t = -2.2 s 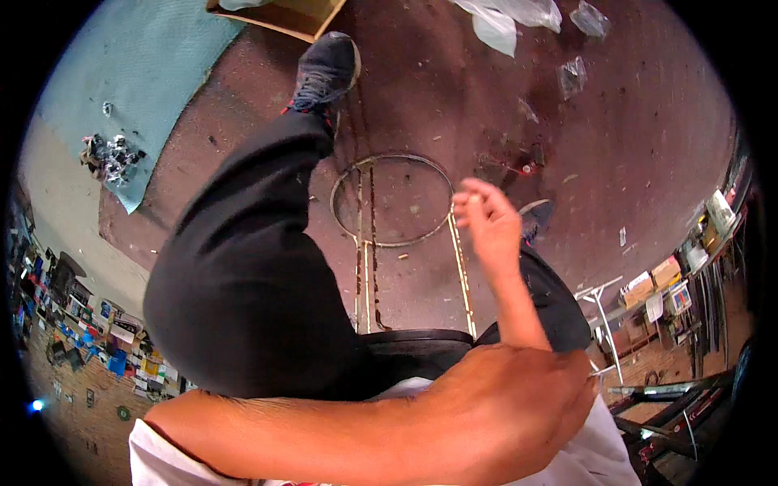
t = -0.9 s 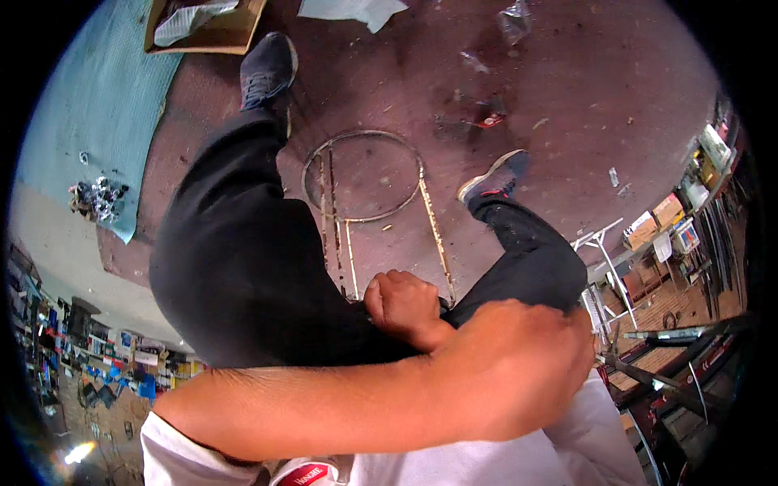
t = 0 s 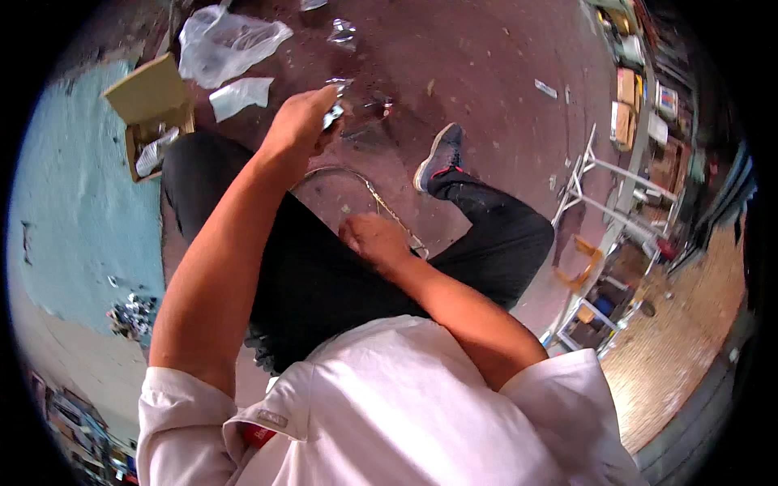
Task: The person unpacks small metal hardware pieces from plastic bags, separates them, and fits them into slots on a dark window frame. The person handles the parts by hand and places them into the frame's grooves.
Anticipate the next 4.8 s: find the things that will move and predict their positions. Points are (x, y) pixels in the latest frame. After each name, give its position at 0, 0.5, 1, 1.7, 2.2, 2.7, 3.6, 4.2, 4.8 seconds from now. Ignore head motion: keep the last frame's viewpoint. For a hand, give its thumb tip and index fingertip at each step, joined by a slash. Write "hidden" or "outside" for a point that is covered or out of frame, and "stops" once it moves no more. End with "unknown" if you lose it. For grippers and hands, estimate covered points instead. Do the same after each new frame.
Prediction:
bunch of small metal hardware pieces: (332, 114) (304, 168) (280, 234) (298, 280) (356, 274) (433, 273) (436, 308) (427, 287) (441, 295)
gray metal slider bar: hidden hidden hidden hidden hidden hidden (482, 248) (499, 298) (471, 279)
left hand: (338, 90)/(345, 113) (307, 136)/(321, 151) (272, 200)/(293, 214) (286, 247)/(312, 263) (358, 247)/(369, 266) (441, 250)/(440, 265) (445, 247)/(470, 281) (402, 228)/(461, 253) (435, 246)/(477, 253)
right hand: (345, 232)/(350, 232) (478, 222)/(467, 220) (417, 250)/(413, 239) (391, 310)/(374, 298) (401, 270)/(386, 258) (449, 249)/(438, 240) (505, 244)/(496, 232) (515, 265)/(504, 263) (450, 272)/(460, 258)

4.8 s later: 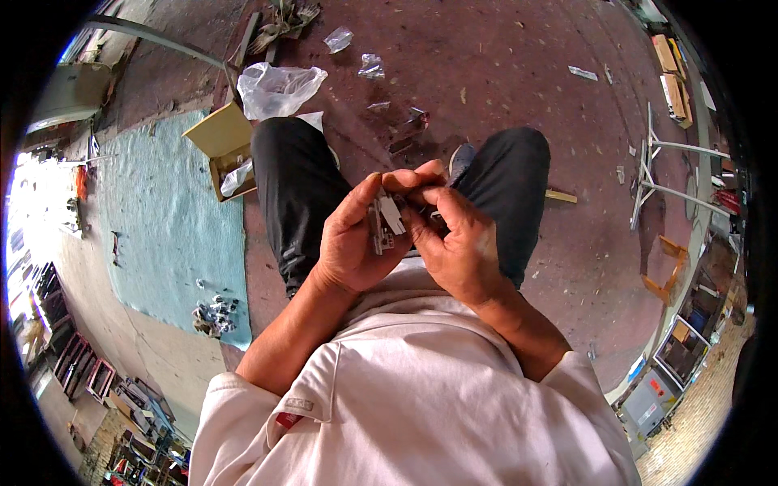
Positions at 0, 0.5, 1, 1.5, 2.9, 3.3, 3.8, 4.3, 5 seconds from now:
bunch of small metal hardware pieces: (385, 220) (386, 220) (383, 203) (387, 210) (379, 204) (384, 205) stops
gray metal slider bar: (435, 216) (468, 205) (472, 209) (469, 212) (438, 193) (434, 193) (427, 192) stops
left hand: (369, 177)/(409, 177) (374, 178)/(410, 183) (400, 191)/(414, 209) (398, 190)/(417, 222) (402, 203)/(406, 211) (416, 206)/(424, 210) stops
right hand: (411, 210)/(415, 195) (432, 198)/(434, 197) (435, 201)/(440, 199) (434, 204)/(439, 199) (443, 209)/(430, 190) (442, 214)/(429, 192) (440, 214)/(428, 196) (434, 215)/(428, 197) (431, 220)/(424, 196)

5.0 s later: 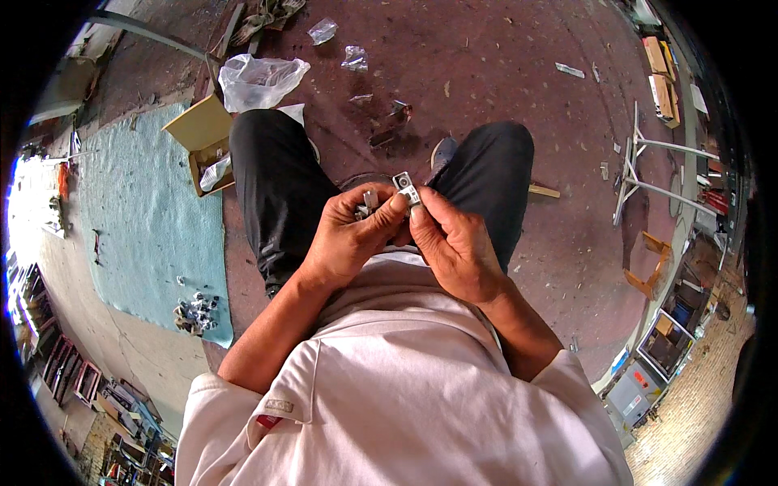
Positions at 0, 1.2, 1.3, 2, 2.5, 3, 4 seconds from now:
bunch of small metal hardware pieces: (366, 204) (364, 207) (363, 207) (365, 212) (363, 212) (366, 217) (348, 202)
left hand: (400, 199)/(409, 210) (406, 211)/(409, 213) (406, 210)/(409, 214) (411, 210)/(401, 219) (406, 213)/(398, 225) (409, 219)/(407, 224) (385, 194)/(372, 216)
right hand: (413, 215)/(407, 191) (422, 208)/(403, 209) (424, 205)/(403, 206) (432, 197)/(404, 193) (427, 205)/(402, 199) (421, 207)/(405, 195) (404, 219)/(407, 185)

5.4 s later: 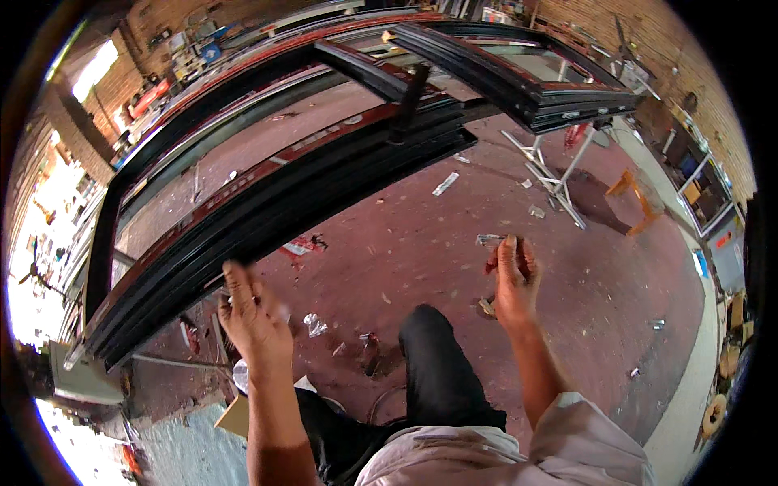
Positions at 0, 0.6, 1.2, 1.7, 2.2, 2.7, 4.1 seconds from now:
bunch of small metal hardware pieces: hidden (226, 325) (220, 341) (216, 353) (217, 354) (216, 354) hidden
gray metal slider bar: (490, 239) (509, 200) (465, 194) (446, 182) (435, 185) (428, 189) hidden
left hand: (231, 267)/(241, 277) (203, 295)/(213, 302) (181, 310)/(190, 322) (181, 313)/(190, 330) (182, 314)/(189, 322) (181, 313)/(189, 322) (187, 310)/(196, 321)
right hand: (508, 239)/(498, 251) (528, 201)/(516, 211) (492, 190)/(477, 196) (470, 174)/(458, 187) (461, 174)/(446, 188) (455, 177)/(440, 197) (378, 170)/(350, 128)

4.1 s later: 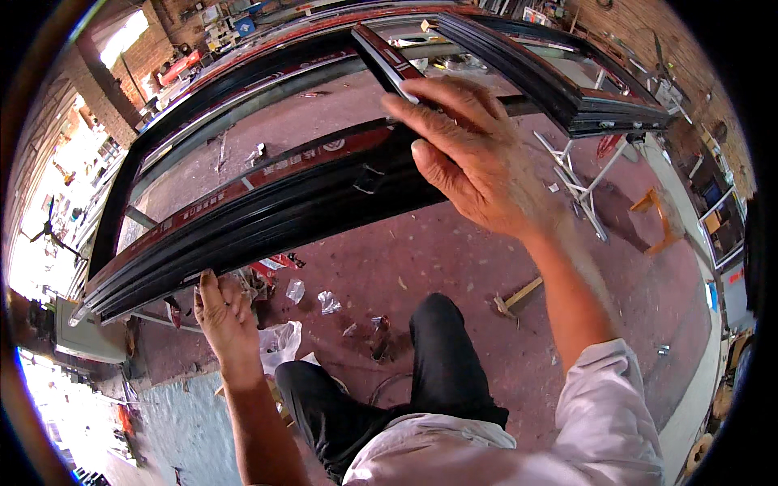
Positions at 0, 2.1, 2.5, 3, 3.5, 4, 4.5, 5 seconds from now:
long black strip: (382, 160) (359, 137) (361, 137) (366, 133) (391, 95) (537, 123) (563, 197) (556, 193)
right hand: (423, 147)/(401, 102) (380, 139)/(378, 116) (381, 137)/(373, 116) (382, 127)/(385, 112) (402, 93)/(405, 79) (539, 83)/(540, 63) (549, 193)/(532, 174) (542, 171)/(524, 175)

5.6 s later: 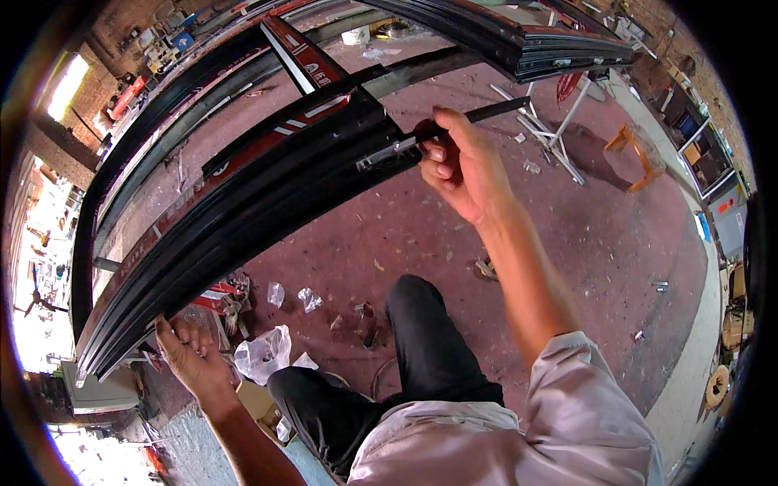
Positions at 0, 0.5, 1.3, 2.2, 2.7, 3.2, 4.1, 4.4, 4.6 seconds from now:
gray metal slider bar: (385, 154) (385, 154) (385, 154) (365, 161) (375, 154) (277, 205) (259, 237) stops
long black strip: (472, 118) (465, 116) (464, 113) (452, 121) (457, 116) (378, 156) hidden hidden hidden
left hand: (157, 317)/(171, 322) (159, 318)/(173, 326) (159, 316)/(174, 327) (160, 314)/(171, 322) (160, 314)/(173, 322) (163, 309)/(176, 319) (283, 395)/(295, 379) (292, 406)/(305, 373) (300, 415)/(315, 374)
right hand: (442, 112)/(438, 135) (432, 109)/(441, 138) (420, 113)/(433, 137) (409, 117)/(395, 119) (496, 94)/(507, 96) (436, 119)/(432, 122) (352, 408)/(349, 397) (334, 419)/(329, 402) (348, 410)/(342, 398)

